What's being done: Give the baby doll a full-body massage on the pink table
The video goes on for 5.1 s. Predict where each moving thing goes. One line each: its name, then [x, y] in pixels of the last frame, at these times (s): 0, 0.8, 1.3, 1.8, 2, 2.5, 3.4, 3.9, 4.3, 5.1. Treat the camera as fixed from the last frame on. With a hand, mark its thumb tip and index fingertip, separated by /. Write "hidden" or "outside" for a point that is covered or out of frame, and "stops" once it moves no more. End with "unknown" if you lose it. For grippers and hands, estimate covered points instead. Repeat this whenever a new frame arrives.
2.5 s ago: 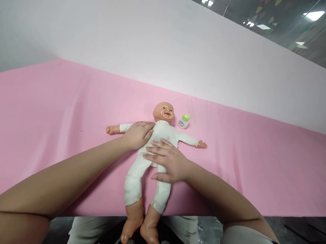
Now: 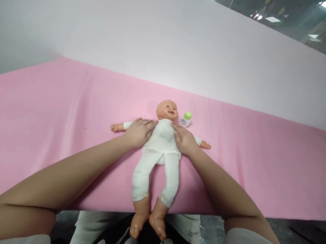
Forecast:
left hand: [152, 130]/[158, 122] [161, 141]/[168, 127] [153, 127]/[153, 125] [153, 128]/[153, 125] [146, 128]/[143, 127] [130, 121]/[124, 119] [125, 115]/[122, 112] [124, 116]/[123, 113] stops
right hand: [174, 134]/[169, 125] [179, 136]/[173, 128] [152, 181]/[143, 165] [162, 144]/[163, 128] [175, 140]/[178, 128] [197, 145]/[197, 141] [207, 129]/[206, 129] [204, 132]/[205, 132] [205, 130]/[204, 129] [204, 128]/[203, 130]

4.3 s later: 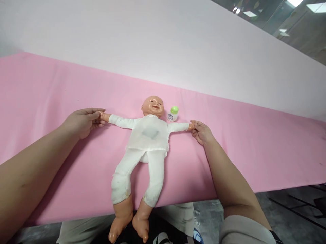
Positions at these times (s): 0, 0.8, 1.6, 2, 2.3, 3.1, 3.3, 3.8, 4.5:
left hand: [102, 115]/[105, 112] [103, 115]/[106, 112] [102, 115]/[106, 113] [106, 118]/[106, 113] [106, 114]/[104, 115] [109, 115]/[105, 116] [106, 114]/[107, 114] [108, 117]/[107, 114] [108, 118]/[108, 112]
right hand: [192, 123]/[192, 122] [191, 122]/[191, 123] [192, 121]/[191, 125] [189, 128]/[190, 125] [189, 122]/[191, 128] [188, 124]/[190, 129] [190, 122]/[190, 127] [186, 129]/[190, 128] [188, 129]/[189, 125]

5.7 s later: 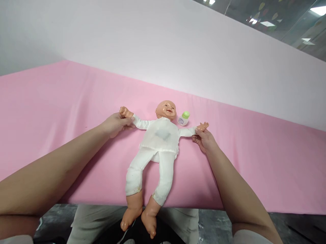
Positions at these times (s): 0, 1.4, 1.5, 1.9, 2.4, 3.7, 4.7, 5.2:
left hand: [136, 118]/[133, 119] [142, 122]/[138, 116] [146, 128]/[145, 120] [145, 126]/[142, 121] [133, 116]/[128, 115] [132, 115]/[127, 111] [130, 116]/[128, 114] [145, 129]/[146, 121]
right hand: [194, 129]/[196, 125] [190, 133]/[196, 124] [184, 138]/[188, 129] [185, 135]/[190, 125] [195, 128]/[204, 122] [195, 127]/[202, 123] [196, 128]/[202, 123] [184, 138]/[188, 126]

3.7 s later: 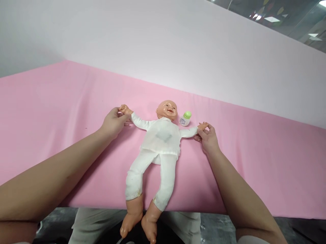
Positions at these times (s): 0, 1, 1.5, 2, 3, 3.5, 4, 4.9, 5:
left hand: [132, 116]/[128, 112] [131, 117]/[128, 114] [146, 130]/[147, 122] [148, 131]/[150, 125] [150, 139]/[158, 135] [132, 118]/[126, 107] [140, 123]/[140, 115] [129, 121]/[129, 116] [136, 128]/[138, 120]
right hand: [198, 127]/[204, 123] [198, 128]/[204, 123] [186, 139]/[191, 127] [184, 138]/[188, 125] [177, 147]/[171, 143] [201, 127]/[204, 124] [192, 134]/[199, 123] [199, 128]/[206, 124] [199, 128]/[206, 124]

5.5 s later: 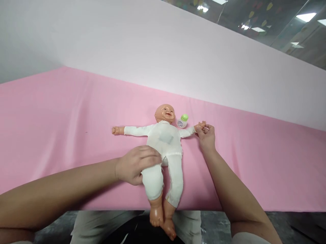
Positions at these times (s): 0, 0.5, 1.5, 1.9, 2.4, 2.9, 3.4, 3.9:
left hand: [152, 172]/[166, 162] [152, 142]/[156, 136] [151, 141]/[153, 140] [158, 173]/[165, 171] [156, 147]/[160, 144] [155, 145]/[159, 142] [156, 162]/[164, 159] [153, 141]/[156, 141]
right hand: [197, 126]/[203, 126] [176, 138]/[175, 130] [176, 138]/[175, 131] [195, 128]/[199, 123] [190, 129]/[194, 126] [184, 132]/[188, 126] [194, 128]/[199, 125] [177, 137]/[176, 130]

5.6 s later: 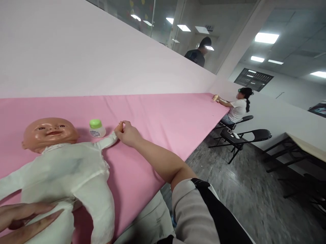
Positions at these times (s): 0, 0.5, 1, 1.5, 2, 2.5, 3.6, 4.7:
baby doll with white cloth body: [64, 186] [63, 182] [73, 183] [75, 182] [73, 184] [74, 185] [61, 188] [57, 191]
right hand: [114, 130]/[123, 121] [85, 157]/[77, 154] [117, 128]/[124, 120] [98, 144]/[98, 135] [108, 138]/[110, 124] [119, 139]/[121, 128] [91, 230]/outside outside/[92, 243]

